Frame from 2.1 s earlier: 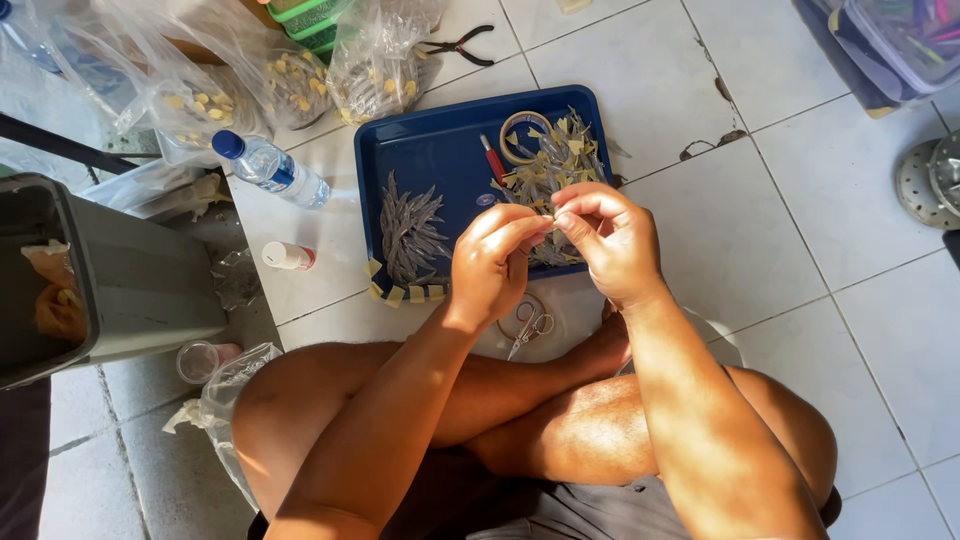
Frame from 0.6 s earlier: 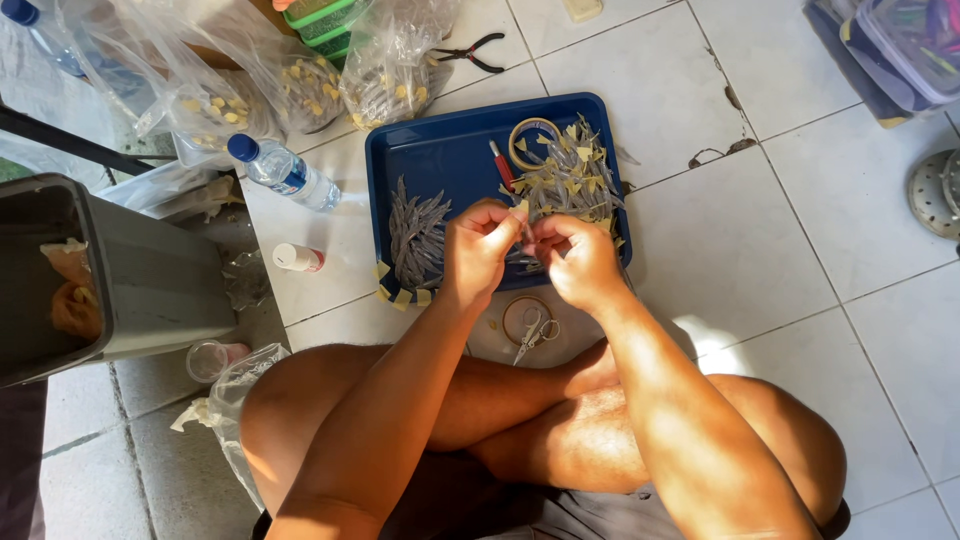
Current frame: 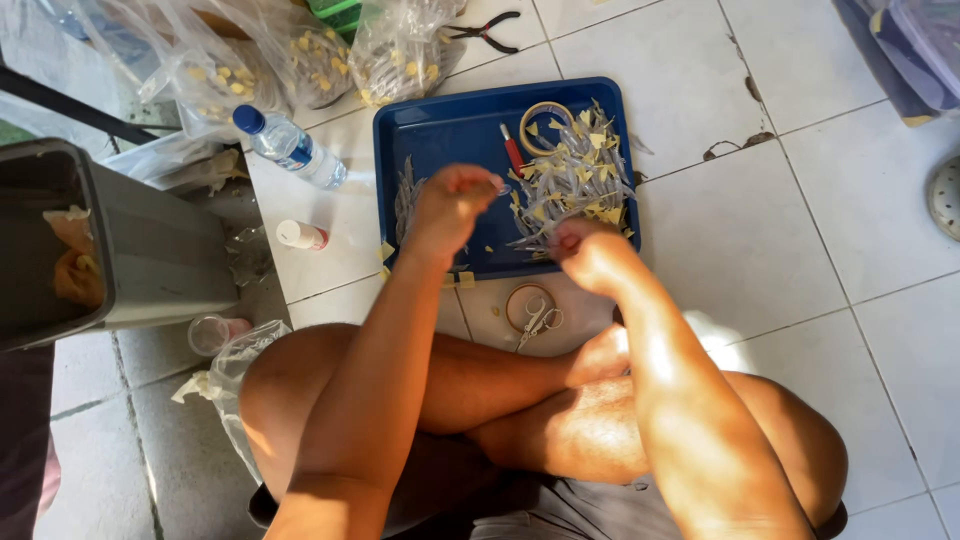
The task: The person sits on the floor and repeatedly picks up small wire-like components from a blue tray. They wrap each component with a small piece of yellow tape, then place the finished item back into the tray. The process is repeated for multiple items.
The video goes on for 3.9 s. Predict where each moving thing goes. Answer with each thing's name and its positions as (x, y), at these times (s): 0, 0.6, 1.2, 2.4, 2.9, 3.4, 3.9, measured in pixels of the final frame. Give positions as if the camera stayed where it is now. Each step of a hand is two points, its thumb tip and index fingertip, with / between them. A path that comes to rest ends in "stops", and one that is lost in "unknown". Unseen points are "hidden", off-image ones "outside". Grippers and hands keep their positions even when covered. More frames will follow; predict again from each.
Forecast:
gray wire-like component: hidden hidden hidden hidden (494, 195) (537, 197) (541, 207)
small yellow tape piece: (466, 279) (466, 279) hidden (538, 239) (546, 222) (583, 196) (579, 199)
left hand: (497, 181)/(495, 181) (464, 258)/(462, 255) (469, 276)/(468, 276) (447, 214)/(443, 195) (484, 197)/(488, 193) (546, 201)/(543, 188) (556, 205)/(555, 203)
right hand: (549, 255)/(552, 246) (573, 226)/(572, 208) (530, 277)/(533, 267) (544, 237)/(542, 230) (552, 220)/(552, 215) (584, 191)/(595, 185) (578, 195)/(590, 189)

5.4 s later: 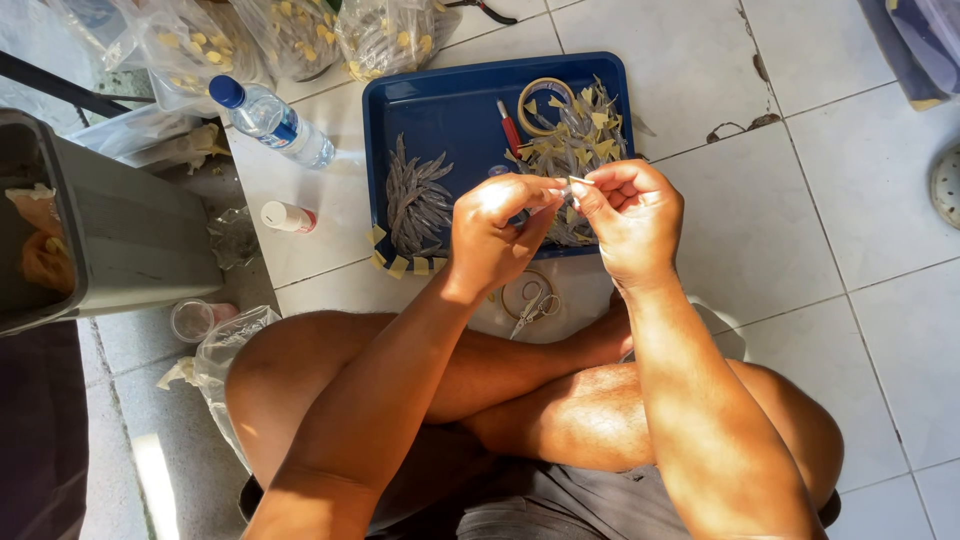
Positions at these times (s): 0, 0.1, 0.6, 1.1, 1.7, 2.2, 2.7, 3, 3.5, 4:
right hand: (577, 182)/(592, 175) (577, 181)/(590, 173) (578, 184)/(593, 166) (584, 191)/(595, 185) (580, 187)/(586, 192) (585, 181)/(582, 196) (583, 184)/(581, 193) (585, 183)/(583, 190) (589, 188)/(593, 188) (590, 186)/(595, 186)

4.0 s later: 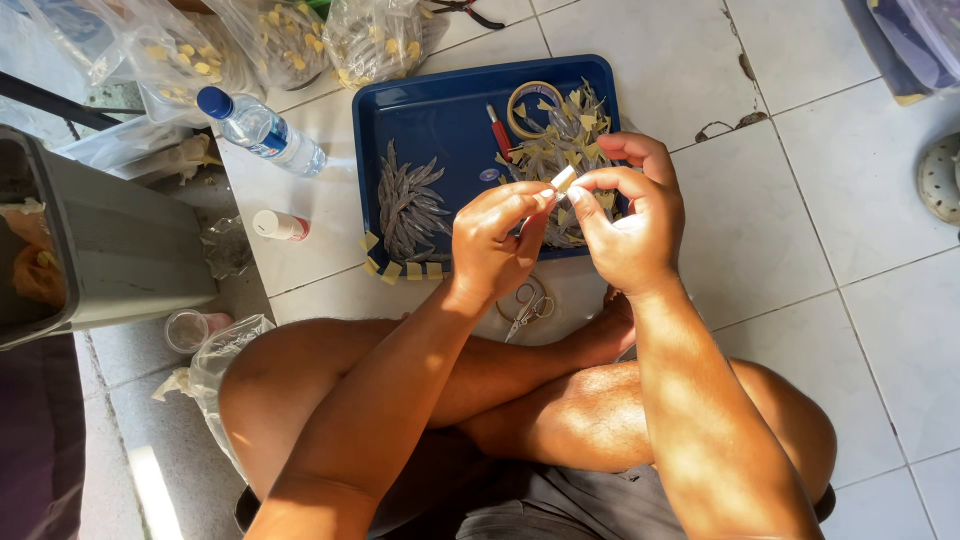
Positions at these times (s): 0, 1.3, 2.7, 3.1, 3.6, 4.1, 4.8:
gray wire-like component: (542, 206) (539, 199) (547, 210) (545, 213) (538, 211) (545, 196) (526, 188)
small yellow tape piece: (564, 179) (555, 179) (560, 213) (560, 218) (556, 218) (564, 200) (550, 169)
left hand: (549, 199)/(551, 207) (542, 192)/(539, 205) (540, 191)/(548, 214) (540, 192)/(548, 210) (544, 204)/(544, 202) (541, 190)/(545, 201) (528, 192)/(527, 182)
right hand: (577, 187)/(581, 187) (558, 189)/(559, 187) (570, 212)/(570, 208) (564, 212)/(568, 217) (564, 221)/(566, 223) (555, 202)/(560, 175) (562, 183)/(551, 179)

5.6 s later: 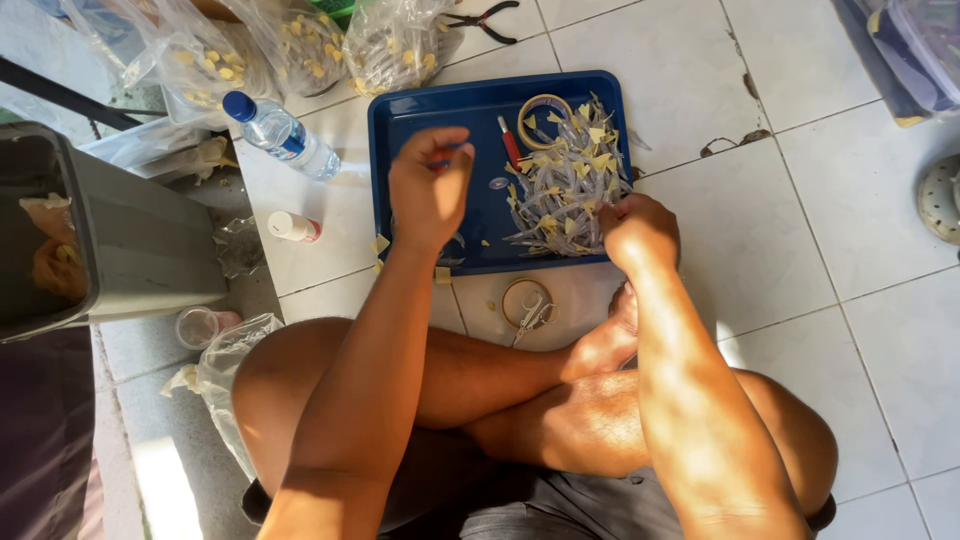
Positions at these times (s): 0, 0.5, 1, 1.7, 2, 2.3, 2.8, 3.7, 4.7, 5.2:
gray wire-like component: hidden hidden hidden hidden hidden (480, 164) (492, 168) (507, 206) stops
small yellow tape piece: (442, 274) (442, 274) (442, 274) (465, 253) (481, 226) (496, 194) (540, 191) (543, 211) (543, 203) (543, 201)
left hand: (464, 148)/(464, 135) (425, 106)/(424, 91) (413, 201)/(417, 197) (457, 175)/(457, 169) (464, 160)/(467, 167) (473, 162)/(474, 164) (496, 173)/(505, 161) (524, 203)/(531, 203) stops
right hand: (605, 205)/(612, 217) (542, 253)/(525, 247) (445, 261)/(446, 247) (474, 249)/(471, 246) (491, 229)/(485, 227) (502, 196)/(501, 189) (549, 182)/(549, 180) (549, 203)/(553, 199) (546, 201)/(557, 186) (541, 204)/(552, 187)

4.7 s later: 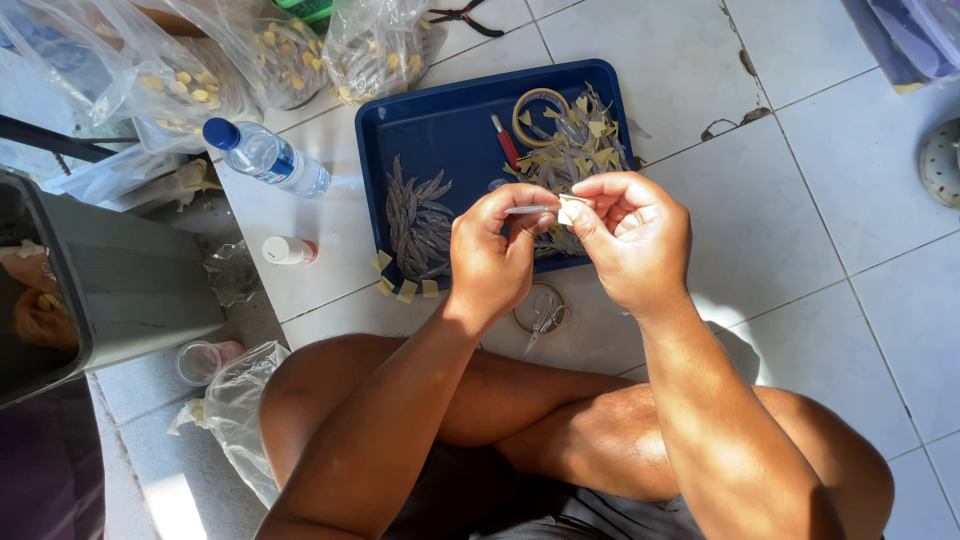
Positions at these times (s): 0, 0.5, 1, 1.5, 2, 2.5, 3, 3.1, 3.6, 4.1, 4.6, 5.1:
gray wire-like component: (530, 208) (531, 214) (531, 219) (535, 215) (532, 215) (535, 219) (548, 223) (551, 225) (553, 229) (540, 216) (547, 215) (556, 217)
small yellow tape piece: (571, 208) (573, 207) (575, 205) (569, 213) (565, 203) (572, 206) (579, 222) (580, 223) (586, 223) (569, 201) (570, 195) (576, 196)
left hand: (549, 203)/(557, 201) (550, 206)/(556, 208) (552, 204)/(557, 206) (552, 208)/(550, 194) (549, 208)/(551, 204) (553, 211)/(553, 212) (560, 220)/(560, 217) (562, 221)/(563, 221) (569, 228)/(566, 226) (554, 215)/(551, 209) (556, 217)/(556, 217) (563, 217)/(560, 228)
right hand: (570, 203)/(580, 185) (564, 207)/(575, 188) (566, 209)/(576, 186) (563, 204)/(574, 203) (569, 210)/(574, 215) (574, 206)/(582, 192) (597, 195)/(589, 210) (590, 200)/(586, 210) (605, 191)/(604, 195) (578, 209)/(576, 217) (583, 206)/(586, 210) (590, 202)/(596, 206)

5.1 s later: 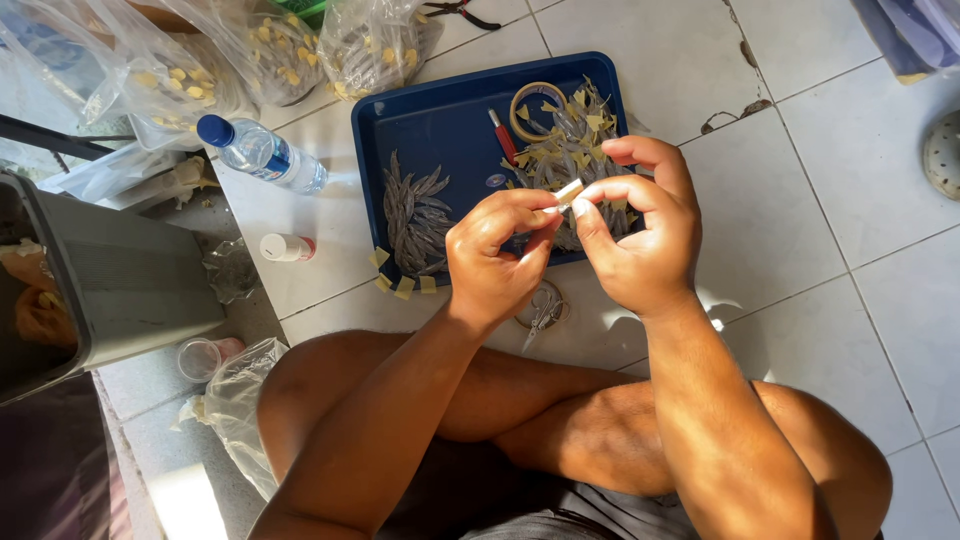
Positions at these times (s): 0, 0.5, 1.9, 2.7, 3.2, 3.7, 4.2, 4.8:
gray wire-like component: (549, 212) (551, 210) (553, 216) (555, 222) (555, 219) (530, 206) (547, 222) (543, 223)
small yellow tape piece: (569, 191) (569, 190) (576, 213) (576, 222) (573, 221) (551, 210) (559, 229) (557, 229)
left hand: (557, 212)/(553, 223) (559, 208)/(557, 222) (558, 205)/(561, 218) (552, 207)/(557, 229) (549, 201)/(554, 228) (514, 186)/(528, 217) (542, 200)/(544, 230) (538, 202)/(540, 230)
right hand: (583, 197)/(590, 201) (584, 195)/(588, 199) (582, 198)/(575, 202) (582, 203)/(583, 208) (578, 203)/(581, 214) (590, 208)/(594, 211) (569, 217)/(568, 226) (567, 213)/(568, 228)

